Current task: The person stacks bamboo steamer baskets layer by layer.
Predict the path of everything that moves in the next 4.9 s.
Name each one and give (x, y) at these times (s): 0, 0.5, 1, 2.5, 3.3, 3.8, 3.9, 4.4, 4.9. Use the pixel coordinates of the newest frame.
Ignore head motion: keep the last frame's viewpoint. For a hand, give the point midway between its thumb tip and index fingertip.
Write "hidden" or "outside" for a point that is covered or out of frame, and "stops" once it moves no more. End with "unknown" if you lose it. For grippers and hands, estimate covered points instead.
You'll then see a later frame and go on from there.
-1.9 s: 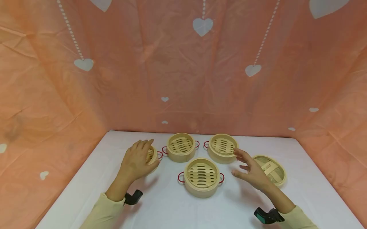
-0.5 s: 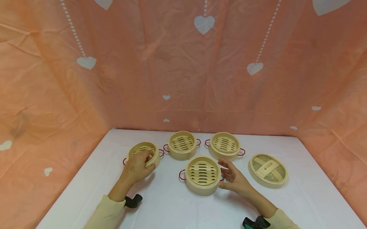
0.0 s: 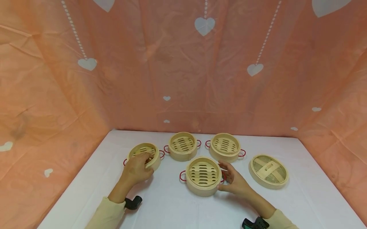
bamboo steamer basket with red handles: (144, 157) (144, 157) (144, 157) (160, 155) (177, 156) (186, 153) (188, 155) (196, 159) (199, 162)
left hand: (149, 164) (149, 163) (150, 164) (164, 163) (180, 165) (190, 166) (192, 167) (200, 172) (204, 174)

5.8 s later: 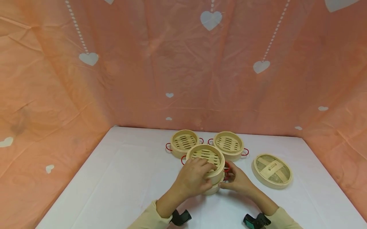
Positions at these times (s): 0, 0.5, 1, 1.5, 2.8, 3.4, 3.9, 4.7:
left hand: (210, 176) (212, 177) (213, 176) (215, 175) (214, 178) (200, 162) (185, 147) (184, 148)

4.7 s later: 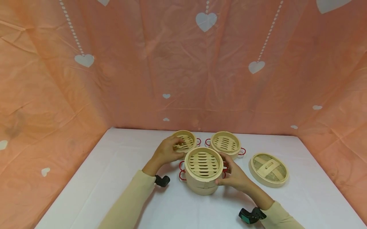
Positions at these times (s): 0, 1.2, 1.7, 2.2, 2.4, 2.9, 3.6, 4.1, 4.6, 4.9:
bamboo steamer basket with red handles: (183, 144) (182, 144) (182, 145) (179, 144) (177, 144) (172, 137) (180, 135) (192, 144) (199, 151) (203, 153)
left hand: (182, 149) (186, 153) (186, 153) (182, 152) (179, 151) (174, 144) (183, 146) (192, 156) (197, 163) (201, 167)

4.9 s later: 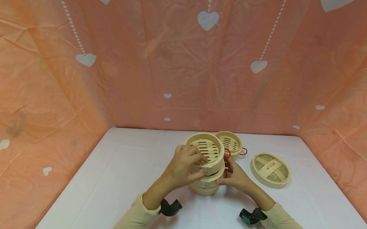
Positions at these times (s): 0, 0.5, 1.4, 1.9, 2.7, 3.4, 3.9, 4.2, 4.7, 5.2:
left hand: (202, 167) (204, 170) (201, 164) (192, 155) stops
right hand: (214, 166) (214, 167) (218, 166) (222, 167) (229, 166) (232, 163) (230, 158) (228, 154) (223, 153) (221, 154)

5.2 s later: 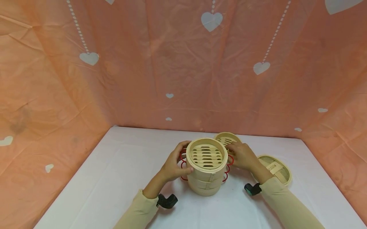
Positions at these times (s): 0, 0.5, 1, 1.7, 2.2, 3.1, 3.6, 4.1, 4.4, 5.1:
bamboo steamer basket with red handles: (229, 145) (229, 144) (229, 142) (233, 132) (232, 129) (224, 128) (217, 133) (211, 139) (210, 143) (208, 147)
right hand: (222, 155) (222, 153) (224, 150) (232, 139) (232, 136) (226, 135) (219, 142) (213, 148) (210, 153) (207, 158)

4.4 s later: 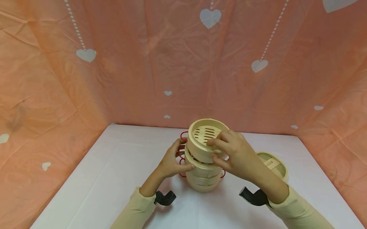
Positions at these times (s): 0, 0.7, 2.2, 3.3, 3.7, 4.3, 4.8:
left hand: (190, 152) (190, 151) (190, 151) (189, 141) (189, 140) unknown
right hand: (209, 150) (205, 156) (204, 157) (245, 156) (250, 166) (254, 172) (256, 175)

